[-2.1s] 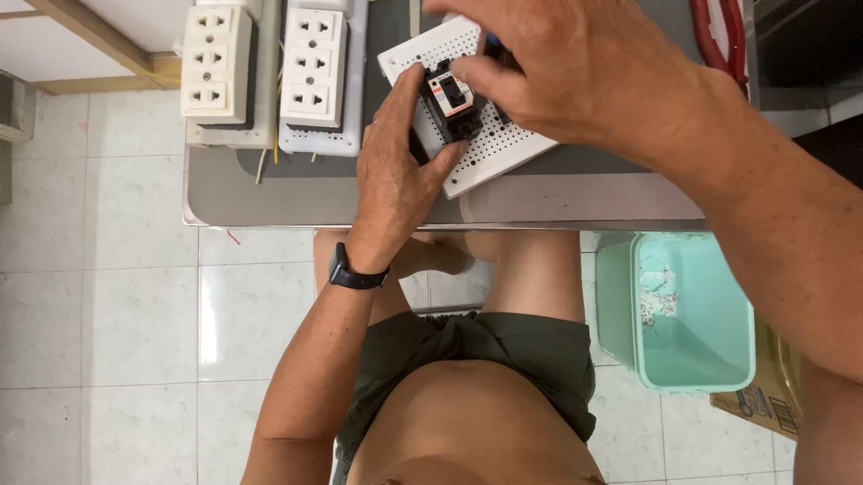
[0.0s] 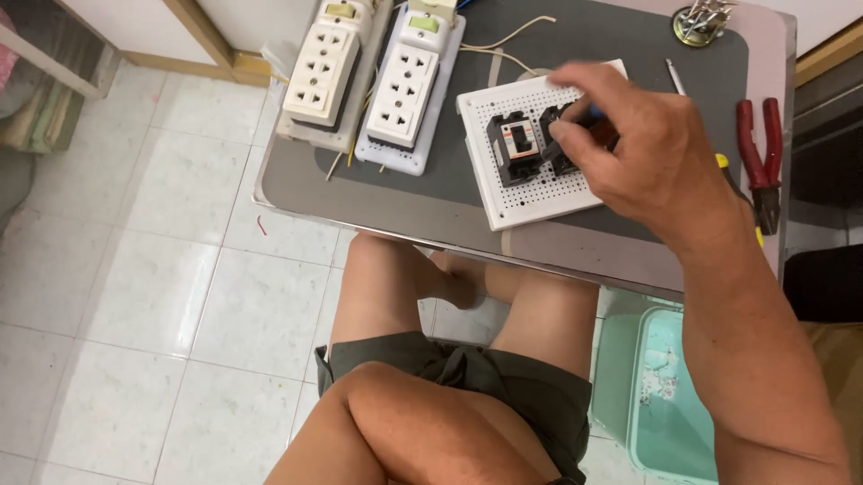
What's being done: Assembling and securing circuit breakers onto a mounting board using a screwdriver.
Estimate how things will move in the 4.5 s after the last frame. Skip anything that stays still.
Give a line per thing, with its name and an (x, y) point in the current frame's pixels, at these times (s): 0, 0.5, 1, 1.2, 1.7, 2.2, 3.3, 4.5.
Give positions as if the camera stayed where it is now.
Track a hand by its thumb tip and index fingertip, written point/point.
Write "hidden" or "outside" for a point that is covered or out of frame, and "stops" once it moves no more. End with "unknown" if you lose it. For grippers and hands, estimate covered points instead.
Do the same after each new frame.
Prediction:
blue and black handled screwdriver: (588, 121) (608, 121) (590, 120) (597, 124) (596, 113) (578, 119) (591, 115) (589, 111)
right hand: (571, 127)/(558, 75) (588, 131)/(572, 76) (586, 138)/(561, 80) (565, 130)/(563, 87) (572, 104)/(552, 93) (551, 107)/(531, 84) (582, 114)/(538, 84) (553, 111)/(586, 89)

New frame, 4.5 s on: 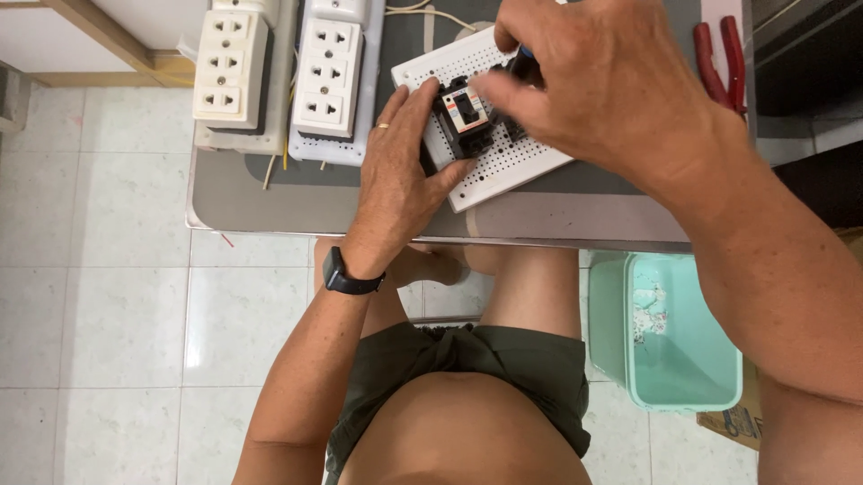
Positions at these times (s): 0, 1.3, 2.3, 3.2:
left hand: (472, 167)/(429, 81) (471, 163)/(414, 69) (469, 163)/(421, 72) (470, 163)/(426, 79)
right hand: (485, 74)/(515, 43) (499, 88)/(457, 18) (507, 67)/(471, 38) (512, 70)/(466, 47)

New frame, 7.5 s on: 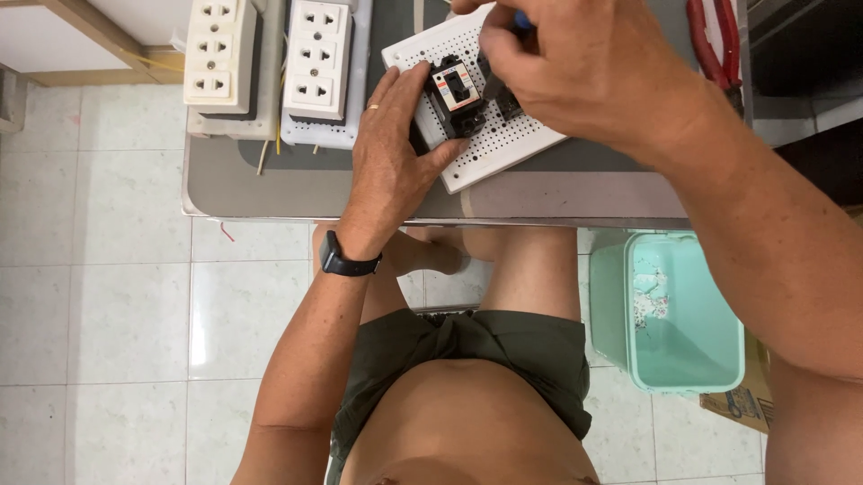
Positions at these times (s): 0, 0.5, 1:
blue and black handled screwdriver: (519, 27) (501, 44) (505, 41)
right hand: (506, 32)/(478, 28) (491, 47)/(461, 23) (508, 59)/(482, 30)

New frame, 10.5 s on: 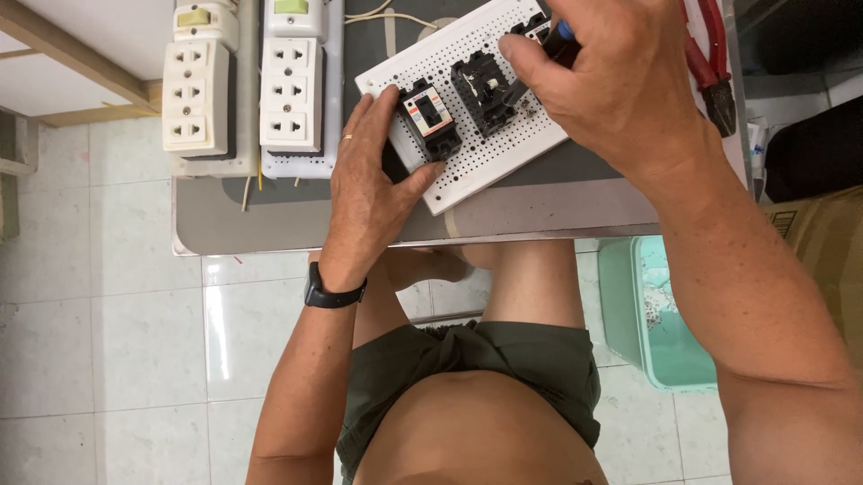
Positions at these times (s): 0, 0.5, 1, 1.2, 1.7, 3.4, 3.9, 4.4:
blue and black handled screwdriver: (553, 48) (516, 58) (536, 37) (529, 57) (528, 56) (492, 58) (538, 34) (534, 45)
right hand: (515, 25)/(576, 43) (502, 53)/(472, 29) (500, 33)/(504, 16) (504, 49)/(487, 11) (521, 52)/(486, 20) (478, 37)/(447, 34) (503, 15)/(544, 27) (509, 26)/(486, 7)

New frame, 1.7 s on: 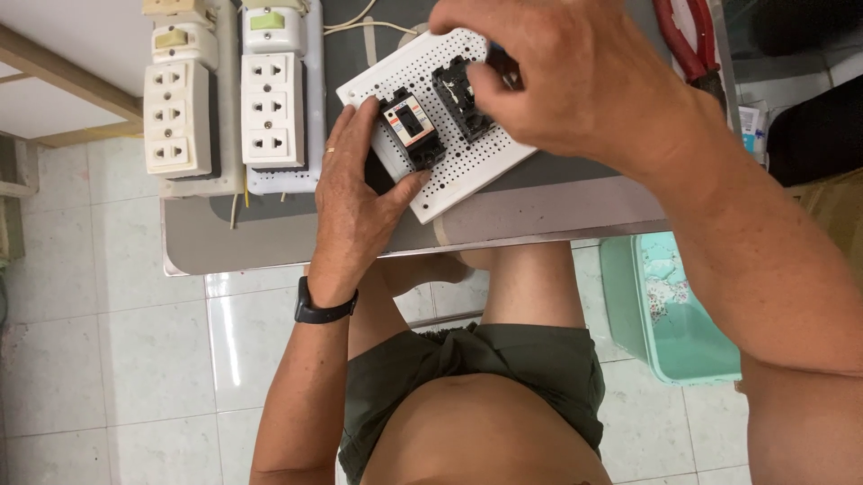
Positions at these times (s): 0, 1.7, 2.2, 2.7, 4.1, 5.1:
blue and black handled screwdriver: (500, 63) (464, 68) (512, 39) (506, 51) (493, 51) (493, 64)
right hand: (493, 59)/(455, 30) (448, 47)/(416, 46) (476, 21)/(518, 31) (480, 34)/(455, 17) (463, 50)/(460, 31) (493, 57)/(438, 45)

